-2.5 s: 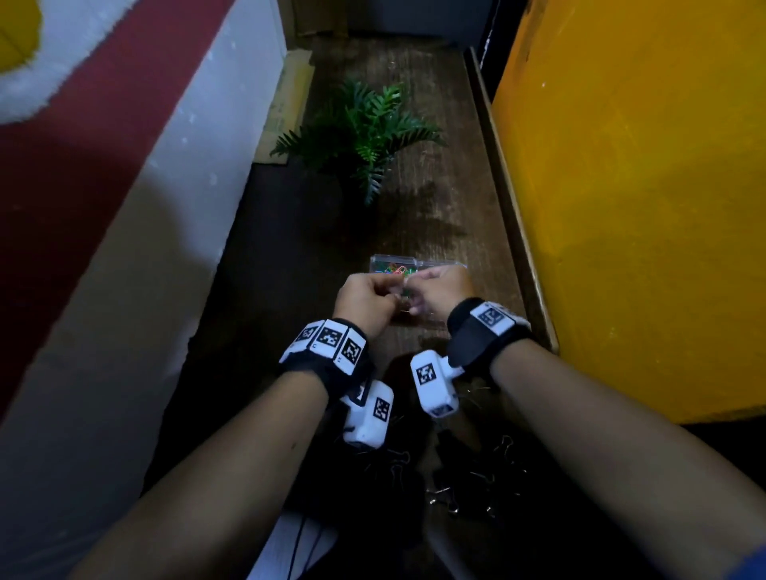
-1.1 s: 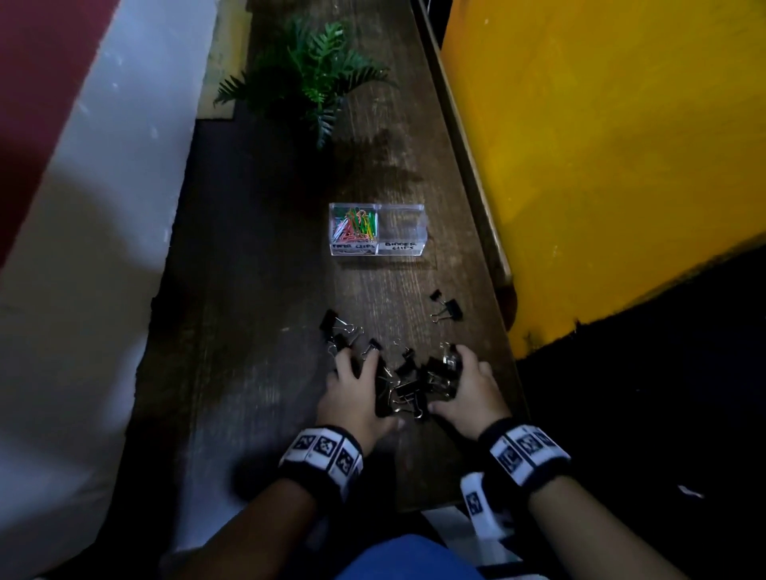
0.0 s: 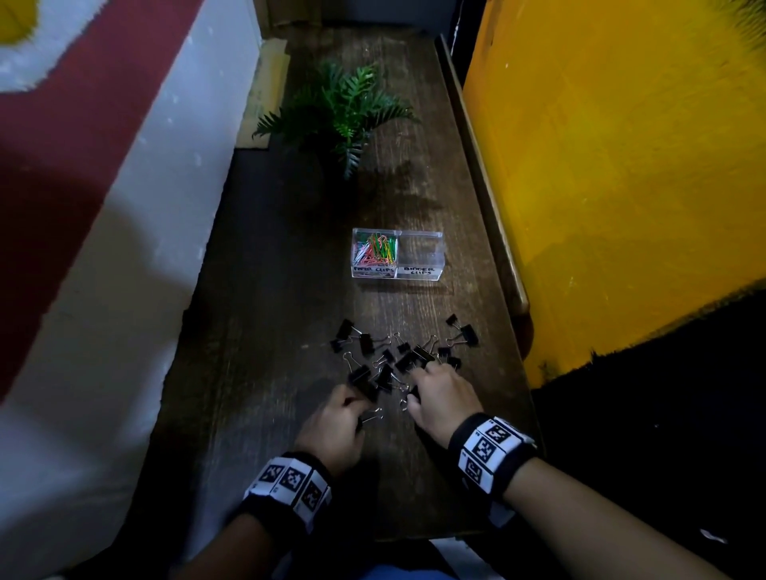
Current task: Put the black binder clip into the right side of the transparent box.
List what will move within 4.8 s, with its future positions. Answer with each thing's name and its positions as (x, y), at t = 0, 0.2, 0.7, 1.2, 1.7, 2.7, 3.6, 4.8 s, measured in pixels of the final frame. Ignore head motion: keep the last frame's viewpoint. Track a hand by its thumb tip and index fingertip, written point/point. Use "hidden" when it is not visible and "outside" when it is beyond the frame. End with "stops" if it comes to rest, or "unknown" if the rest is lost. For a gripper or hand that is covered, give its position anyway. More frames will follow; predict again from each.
large black binder clip: hidden hidden hidden (430, 397) (463, 259) (426, 255) stops
small black binder clip: hidden hidden hidden (370, 381) (412, 251) (404, 259) stops
large black binder clip: hidden hidden hidden hidden hidden (384, 377) (396, 376) (388, 283)
large black binder clip: hidden hidden hidden hidden hidden (421, 375) (421, 375) (439, 352)
left hand: (364, 426)/(375, 401) (360, 429)/(369, 403) (359, 414)/(360, 390) (368, 395)/(370, 373) (411, 249)/(412, 239) (356, 400)/(368, 373) (382, 386)/(404, 361) (393, 300)/(394, 284)
right hand: (406, 391)/(411, 375) (398, 398)/(407, 378) (406, 407)/(407, 384) (425, 404)/(418, 388) (448, 266)/(457, 252) (439, 374)/(426, 361) (437, 420)/(411, 393) (430, 366)/(427, 344)

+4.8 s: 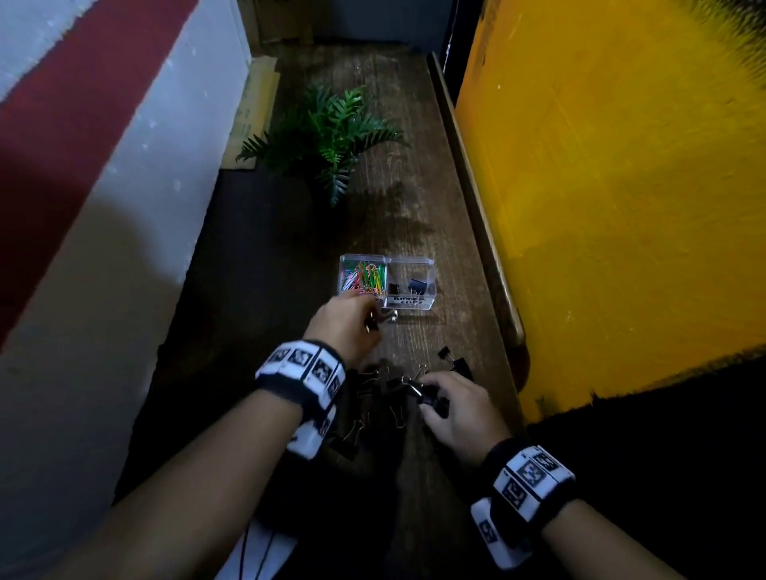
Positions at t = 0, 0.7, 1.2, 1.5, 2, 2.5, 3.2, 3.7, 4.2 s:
large black binder clip: (413, 390) (413, 390) (413, 390) (413, 390) (413, 390) (415, 382) (410, 384) (421, 266) (418, 282)
large black binder clip: (376, 318) (394, 289) hidden hidden hidden hidden hidden hidden hidden
large black binder clip: (430, 393) (422, 280) (411, 280) (411, 285) hidden hidden hidden hidden hidden
large black binder clip: hidden hidden (349, 450) (349, 450) (348, 437) (348, 452) (352, 413) hidden hidden
left hand: (381, 337)/(381, 319) (384, 303)/(391, 294) (301, 390)/(309, 373) (325, 420)/(332, 404) (360, 463)/(354, 439) (352, 470)/(351, 451) (355, 429)/(355, 411) (401, 279)/(398, 271) (326, 340)/(333, 331)
right hand: (420, 409)/(417, 384) (414, 293)/(416, 274) (404, 283)/(406, 276) (398, 377)/(392, 370) (386, 425)/(389, 406) (416, 397)/(404, 389) (415, 385)/(398, 379) (418, 275)/(418, 258) (422, 289)/(412, 274)

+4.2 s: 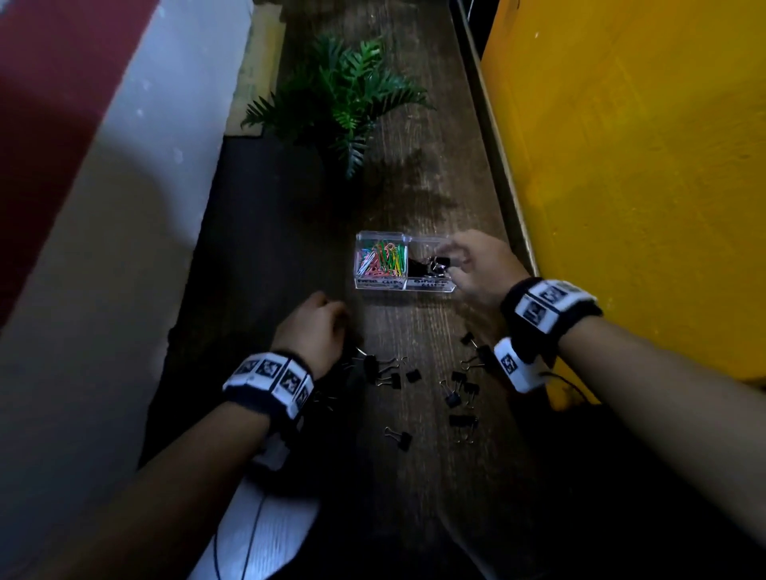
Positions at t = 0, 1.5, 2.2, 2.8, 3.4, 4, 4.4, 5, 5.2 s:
large black binder clip: (485, 355) (463, 398) (448, 271) hidden hidden hidden hidden hidden hidden
large black binder clip: (352, 352) (369, 354) (378, 362) (423, 257) (428, 264) hidden hidden hidden hidden
large black binder clip: (340, 413) (340, 413) (340, 413) (340, 413) (340, 413) (336, 416) (325, 377) (430, 254) (445, 262)
small black binder clip: (469, 421) (469, 421) (469, 421) (469, 421) (469, 421) (481, 434) hidden hidden hidden
left hand: (343, 325)/(350, 316) (375, 360)/(378, 336) (372, 369)/(382, 364) (427, 271)/(430, 261) (419, 271)/(426, 253) (341, 419)/(352, 397) (333, 385)/(339, 358) (423, 262)/(428, 242) (430, 259)/(438, 244)
right hand: (446, 272)/(436, 256) (449, 404)/(456, 393) (452, 288)/(453, 281) (497, 338)/(500, 326) (477, 430)/(474, 413) (468, 439)/(473, 442) (415, 450)/(401, 422) (411, 444)/(406, 433) (409, 442)/(400, 425)

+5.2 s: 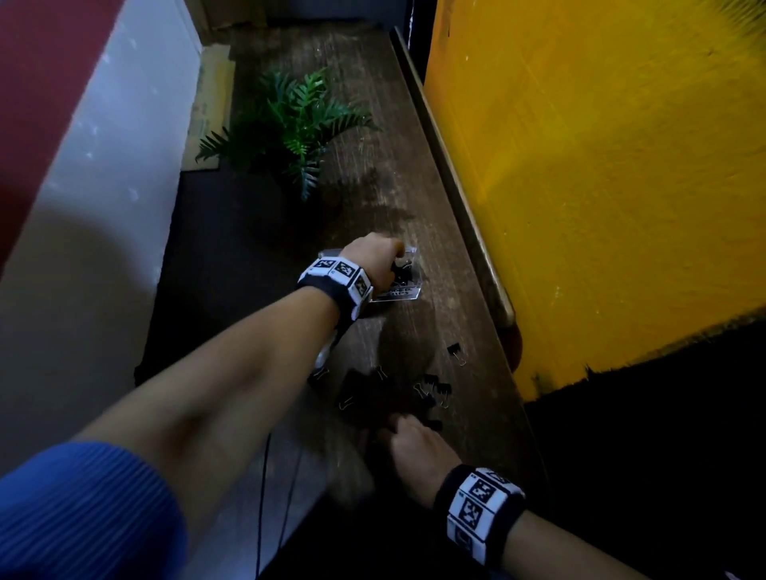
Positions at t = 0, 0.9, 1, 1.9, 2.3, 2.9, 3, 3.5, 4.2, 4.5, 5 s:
small black binder clip: (455, 350) (455, 350) (455, 350) (455, 350) (455, 350) (455, 350) (455, 350) (455, 350) (455, 350) (453, 354) (457, 367)
small black binder clip: (444, 389) (444, 389) (444, 389) (444, 389) (437, 386) (440, 352) (442, 338) (400, 246) hidden hidden hidden
small black binder clip: (434, 426) (434, 426) (434, 426) (456, 399) hidden hidden hidden hidden hidden hidden hidden
left hand: (390, 269)/(397, 254) (317, 374)/(326, 363) (312, 378)/(325, 369) (362, 405)/(366, 390) (354, 398)/(360, 386) (383, 315)/(385, 309) (389, 286)/(390, 278) (381, 286)/(389, 250) (387, 375)/(396, 360) (375, 399)/(390, 378) (389, 412)/(391, 401)
right hand: (388, 449)/(378, 434) (398, 275)/(391, 270) (417, 310)/(410, 305) (445, 401)/(443, 391) (431, 387)/(427, 378) (429, 358)/(428, 358) (430, 343)/(429, 341) (395, 251)/(397, 248) (466, 256)/(455, 255) (449, 352)/(439, 342) (451, 368)/(447, 368)

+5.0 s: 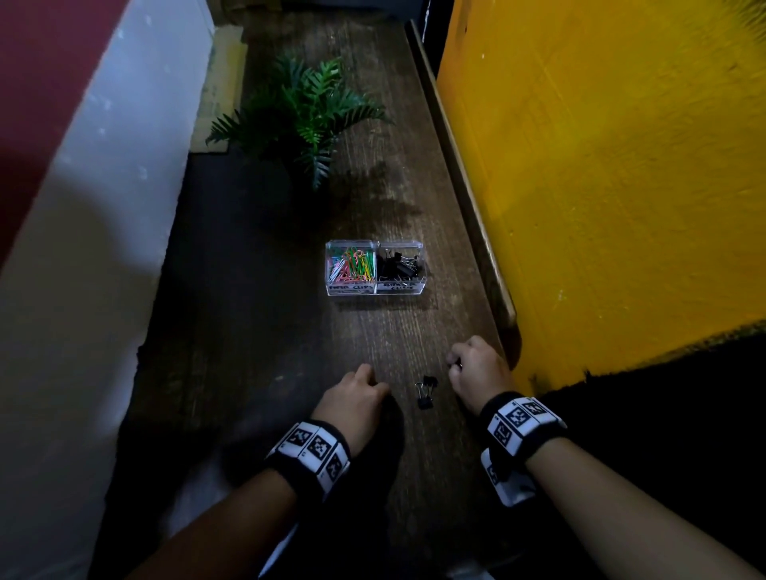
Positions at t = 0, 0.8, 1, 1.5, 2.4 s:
small black binder clip: (429, 381) (428, 385) (423, 388) (436, 339) hidden
left hand: (389, 403)/(391, 393) (396, 407)/(390, 388) (392, 409)/(386, 394) (392, 361)/(382, 345) (435, 384)/(433, 371)
right hand: (452, 364)/(447, 363) (433, 385)/(421, 369) (427, 388)/(417, 378) (425, 348)/(426, 340) (412, 249)/(417, 233)

